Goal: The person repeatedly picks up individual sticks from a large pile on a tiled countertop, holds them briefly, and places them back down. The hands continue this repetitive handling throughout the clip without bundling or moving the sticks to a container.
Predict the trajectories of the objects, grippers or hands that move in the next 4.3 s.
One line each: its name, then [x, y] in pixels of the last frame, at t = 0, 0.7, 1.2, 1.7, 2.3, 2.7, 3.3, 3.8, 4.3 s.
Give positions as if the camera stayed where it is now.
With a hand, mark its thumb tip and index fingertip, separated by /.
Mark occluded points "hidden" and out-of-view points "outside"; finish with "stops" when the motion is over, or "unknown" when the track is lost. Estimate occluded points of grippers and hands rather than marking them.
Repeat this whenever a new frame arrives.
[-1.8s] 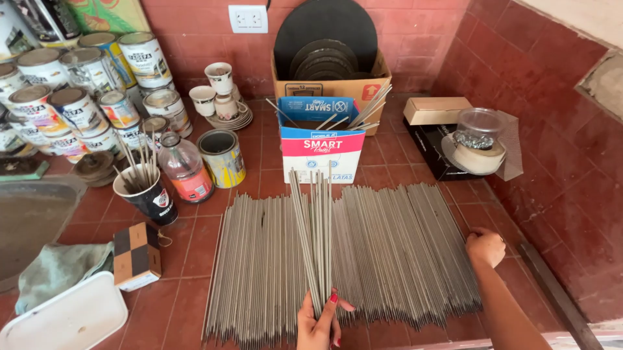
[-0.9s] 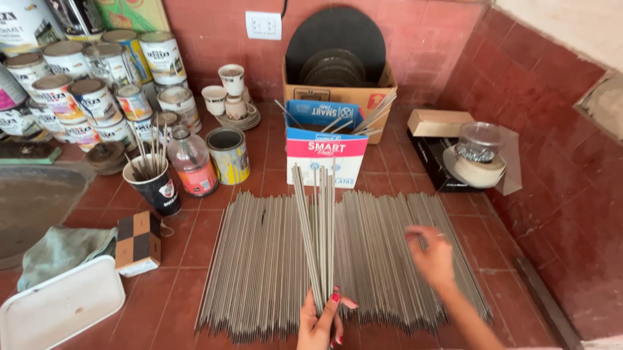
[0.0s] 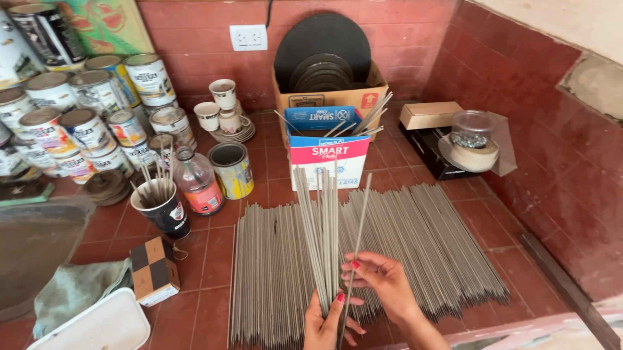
bunch of gray welding rods: [322, 249] [318, 252] [322, 256] [316, 257] [316, 258] [315, 258] [315, 261] [317, 262] [302, 264]
gray welding rod: [355, 259] [406, 241] [482, 231] [476, 236] [474, 235] hidden hidden hidden hidden
left hand: [341, 293]/[344, 287] [337, 295]/[338, 291] [340, 298]/[338, 292] [335, 300]/[346, 305] [334, 299]/[338, 299] [333, 301]/[344, 307] [334, 306]/[347, 314] [336, 308]/[341, 308] [324, 305]/[326, 304]
right hand: [355, 268]/[347, 257] [409, 246]/[401, 235] [485, 230]/[476, 224] [478, 233]/[471, 225] [473, 233]/[468, 224] [428, 223]/[466, 219] [427, 222]/[461, 216] [339, 279]/[333, 273] [370, 257]/[365, 247]

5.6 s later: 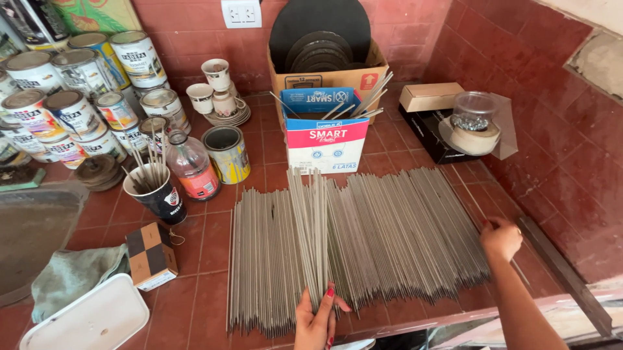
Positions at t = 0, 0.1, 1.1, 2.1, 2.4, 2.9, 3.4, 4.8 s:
bunch of gray welding rods: [313, 249] [314, 249] [315, 247] [295, 253] [298, 252] [298, 246] [305, 242] [312, 237]
gray welding rod: hidden hidden hidden [390, 229] [417, 223] [424, 224] [483, 195] hidden
left hand: [328, 292]/[335, 285] [329, 293]/[336, 287] [322, 290]/[337, 291] [313, 294]/[323, 295] [315, 293]/[323, 297] [314, 287]/[326, 290] [320, 283]/[329, 282] [325, 281]/[337, 280]
right hand: [490, 225]/[487, 219] [489, 225]/[485, 221] [419, 223]/[416, 216] [401, 224]/[399, 216] [424, 226]/[422, 220] [431, 224]/[430, 221] [487, 198]/[485, 195] [376, 227]/[370, 221]

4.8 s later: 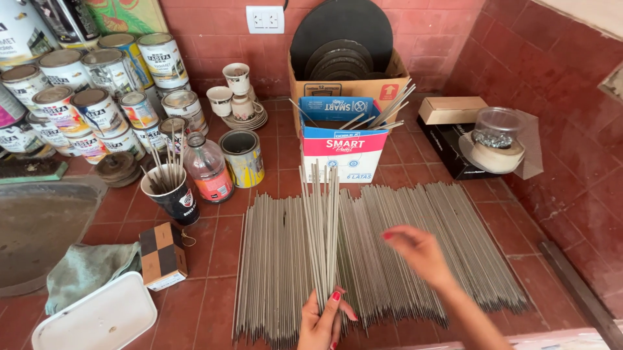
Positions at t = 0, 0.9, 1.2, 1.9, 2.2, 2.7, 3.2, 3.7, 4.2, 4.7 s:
bunch of gray welding rods: [322, 247] [319, 259] [308, 262] [318, 253] [330, 247] [342, 238] [345, 240] [356, 238] [350, 241] [329, 243]
gray welding rod: hidden [351, 261] [419, 226] [441, 217] [479, 196] [496, 232] [491, 235] [486, 233] hidden hidden
left hand: [334, 293]/[346, 293] [335, 304]/[337, 305] [325, 307]/[332, 307] [332, 300]/[337, 302] [344, 292]/[356, 303] [355, 282]/[354, 280] [362, 280]/[365, 286] [372, 280]/[374, 283] [359, 280]/[373, 282] [344, 282]/[346, 285]
right hand: [388, 241]/[383, 234] [352, 270]/[346, 260] [423, 231]/[419, 218] [448, 217]/[449, 212] [479, 204]/[479, 195] [502, 233]/[491, 228] [493, 229]/[487, 227] [483, 234]/[480, 242] [410, 245]/[401, 235] [345, 270]/[343, 261]

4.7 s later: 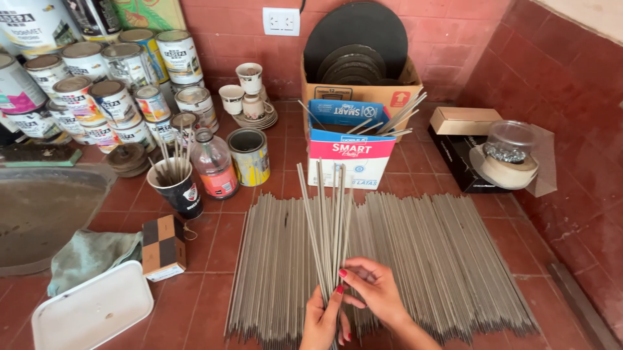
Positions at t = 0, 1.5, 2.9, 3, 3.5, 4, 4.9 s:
bunch of gray welding rods: [328, 247] [318, 248] [312, 243] [312, 242] [322, 243] [323, 243] [307, 251]
gray welding rod: [345, 255] [524, 259] [497, 250] hidden hidden hidden hidden
gray welding rod: hidden hidden hidden hidden [337, 249] [341, 251] [427, 239]
left hand: [340, 288]/[342, 291] [330, 290]/[330, 293] [322, 284]/[333, 289] [321, 285]/[333, 289] [330, 288]/[339, 291] [331, 291]/[338, 282] [322, 290]/[325, 290]
right hand: [342, 276]/[341, 267] [526, 264]/[529, 255] [489, 241]/[501, 242] [463, 235]/[474, 225] [336, 268]/[332, 258] [338, 271]/[334, 261] [437, 243]/[438, 236]

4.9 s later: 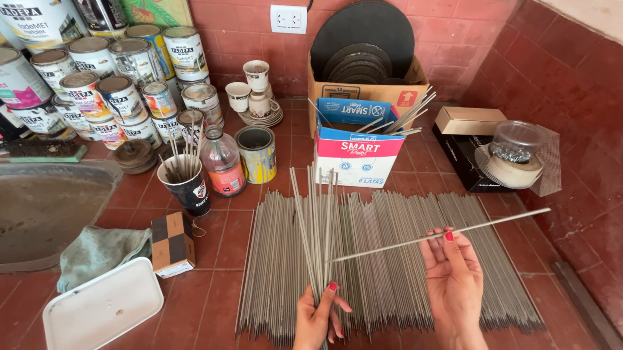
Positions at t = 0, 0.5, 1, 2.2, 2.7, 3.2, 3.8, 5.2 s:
bunch of gray welding rods: [316, 247] [316, 250] [318, 250] [317, 249] [322, 250] [333, 255] [330, 264] [326, 264]
gray welding rod: [438, 235] [448, 241] [548, 226] [508, 252] hidden hidden hidden hidden
gray welding rod: hidden hidden hidden hidden hidden hidden [343, 273] [356, 277]
left hand: [332, 286]/[334, 286] [332, 289]/[339, 293] [332, 288]/[341, 295] [332, 288]/[348, 314] [335, 291]/[349, 301] [340, 300]/[351, 306] [340, 302]/[354, 318] [335, 309]/[338, 311]
right hand: [448, 239]/[449, 232] [450, 246]/[450, 245] [538, 236]/[542, 233] [509, 251]/[508, 249] [476, 246]/[484, 243] [354, 286]/[345, 277] [339, 283]/[337, 288] [352, 290]/[347, 277]

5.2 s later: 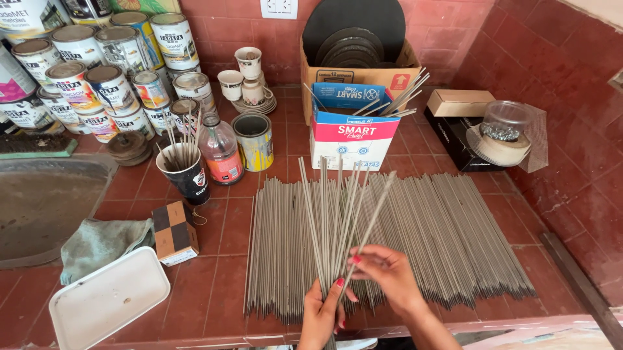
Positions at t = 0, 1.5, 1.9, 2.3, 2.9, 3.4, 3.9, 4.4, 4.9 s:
bunch of gray welding rods: [329, 243] [305, 244] [312, 244] [314, 241] [311, 244] [315, 241] [337, 238] [343, 242] [323, 248]
gray welding rod: [359, 253] [497, 229] [576, 225] [535, 218] [506, 231] [511, 237] hidden hidden hidden
gray welding rod: hidden hidden hidden hidden hidden hidden hidden [369, 248] [470, 201]
left hand: [340, 284]/[343, 286] [319, 277]/[329, 280] [325, 277]/[334, 278] [328, 277]/[339, 281] [325, 278]/[332, 286] [330, 277]/[340, 284] [345, 276]/[354, 280] [350, 282]/[354, 287] [335, 286]/[335, 294]
right hand: [356, 265]/[351, 253] [500, 228]/[504, 233] [589, 212]/[595, 219] [538, 222]/[540, 219] [509, 231]/[506, 227] [498, 227]/[502, 219] [378, 243]/[374, 233] [368, 258]/[362, 251] [474, 204]/[476, 196]

